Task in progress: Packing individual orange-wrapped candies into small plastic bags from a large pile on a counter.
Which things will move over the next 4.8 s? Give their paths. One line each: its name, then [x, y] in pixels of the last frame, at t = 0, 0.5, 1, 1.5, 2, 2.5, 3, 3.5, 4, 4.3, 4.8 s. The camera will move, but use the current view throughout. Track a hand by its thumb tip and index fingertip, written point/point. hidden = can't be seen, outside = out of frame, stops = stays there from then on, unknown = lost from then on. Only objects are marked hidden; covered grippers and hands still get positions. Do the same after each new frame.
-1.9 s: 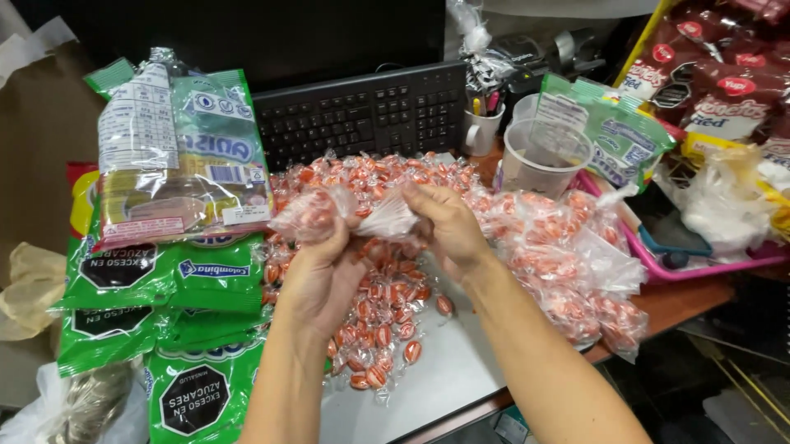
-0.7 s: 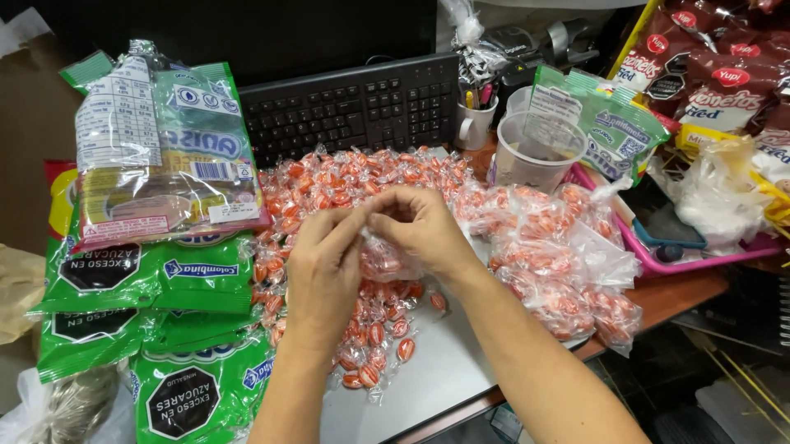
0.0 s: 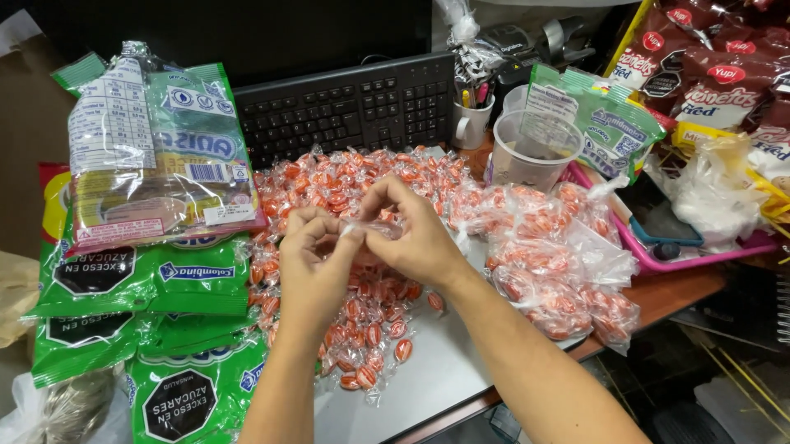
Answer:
knotted clear bag of orange candies: [374, 244] [361, 239] [396, 242] [470, 251] [463, 270] stops
open clear plastic bag: hidden hidden hidden hidden [603, 260] [603, 260] [598, 256] [726, 321] [543, 385] [371, 258] [349, 226]
left hand: [361, 236]/[360, 239] [376, 238]/[361, 210] [370, 233]/[374, 240] [371, 231]/[363, 237] [556, 292]/[563, 276] [583, 295]/[571, 295] [595, 289]/[587, 263] [560, 271]/[564, 276] [524, 314]/[529, 250] [342, 216]/[313, 193] [275, 212]/[253, 203]
right hand: [365, 233]/[365, 213] [366, 215]/[356, 217] [406, 193]/[395, 181] [467, 294]/[449, 268] [587, 319]/[577, 303] [628, 298]/[609, 270] [609, 277]/[627, 265] outside [555, 278]/[576, 262] [405, 249]/[406, 205] [420, 188]/[436, 164]

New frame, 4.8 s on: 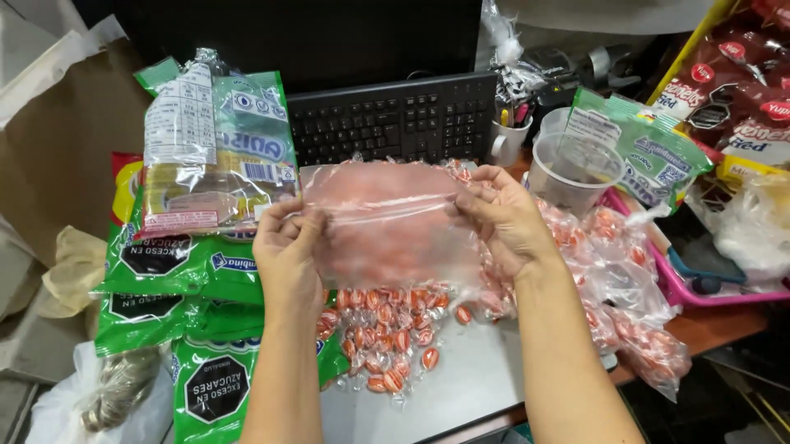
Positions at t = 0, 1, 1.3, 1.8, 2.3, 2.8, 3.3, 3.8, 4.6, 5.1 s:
open clear plastic bag: [386, 228] [382, 209] [382, 223] [389, 232] [375, 217] [402, 235] [408, 263] [403, 271] [411, 252] [411, 252]
orange wrapped candy: [463, 313] [463, 313] [463, 313] [463, 313] [463, 313] [443, 292] [420, 267] [394, 239] hidden hidden
left hand: [318, 210]/[298, 200] [340, 215]/[307, 208] [394, 223]/[356, 220] [364, 229]/[335, 220] [338, 230]/[366, 231] [355, 235]/[386, 211] [390, 250]/[416, 220] [389, 264]/[416, 224] [377, 245]/[397, 210] [385, 257]/[411, 215]
right hand: [458, 197]/[474, 175] [455, 176]/[480, 172] [365, 255]/[382, 231] [425, 214]/[409, 212] [416, 287]/[411, 257] [466, 326]/[457, 306] [421, 256]/[416, 264] [426, 250]/[416, 264] [439, 353]/[436, 351] [426, 235]/[420, 231]

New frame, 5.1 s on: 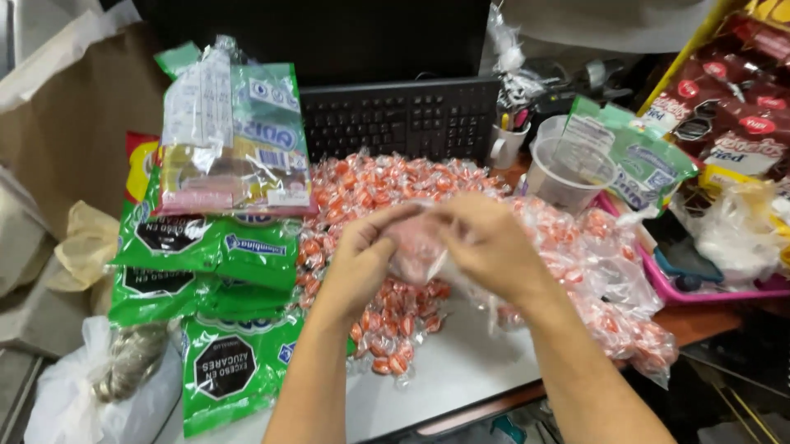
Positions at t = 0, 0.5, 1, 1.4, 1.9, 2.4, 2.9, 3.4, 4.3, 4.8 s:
open clear plastic bag: [416, 245] [392, 219] [395, 227] [410, 238] [401, 233] [409, 249] [403, 234] [404, 238] [400, 243] [406, 233]
orange wrapped candy: hidden [436, 279] [468, 244] [418, 228] hidden hidden hidden hidden hidden hidden
left hand: [391, 250]/[417, 211] [367, 223]/[367, 183] [378, 229]/[376, 182] [393, 233]/[398, 190] [377, 234]/[388, 187] [390, 239]/[405, 196] [380, 237]/[396, 194] [380, 235]/[398, 196] [389, 226]/[402, 196] [373, 229]/[389, 191]
right hand: [430, 230]/[425, 226] [441, 304]/[438, 289] [474, 247]/[470, 236] [417, 231]/[422, 213] [441, 280]/[445, 272] [418, 230]/[419, 220] [439, 303]/[433, 289] [421, 236]/[412, 226] [417, 237]/[402, 228] [444, 304]/[436, 294]

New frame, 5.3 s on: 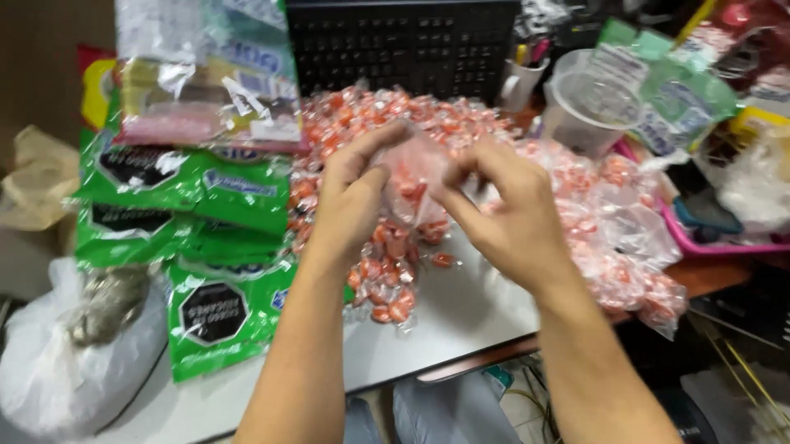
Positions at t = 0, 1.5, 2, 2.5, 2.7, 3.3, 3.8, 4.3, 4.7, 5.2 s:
orange wrapped candy: hidden hidden hidden hidden hidden hidden hidden hidden [453, 166] [426, 149]
left hand: [383, 176]/[408, 125] [379, 166]/[394, 123] [380, 169]/[404, 125] [380, 164]/[399, 121] [378, 166]/[397, 125] [373, 169]/[392, 130] [369, 170]/[388, 126] [373, 171]/[392, 130] [377, 169]/[397, 126] [378, 172]/[398, 129]
right hand: [428, 195]/[440, 190] [480, 185]/[484, 180] [442, 168]/[443, 119] [460, 199]/[443, 162] [438, 220]/[439, 195] [446, 154]/[426, 149] [449, 217]/[447, 203] [439, 145]/[444, 122] [433, 185]/[439, 173] [425, 148]/[431, 126]

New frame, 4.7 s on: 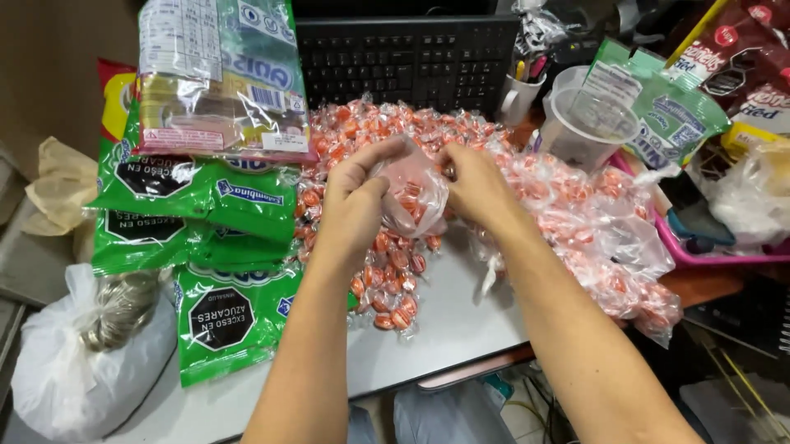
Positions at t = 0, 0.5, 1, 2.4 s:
orange wrapped candy: [448, 174] [420, 157] hidden hidden
right hand: [429, 192]/[435, 180] [419, 156]/[425, 136] [450, 193]/[447, 182] [462, 200]/[454, 192]

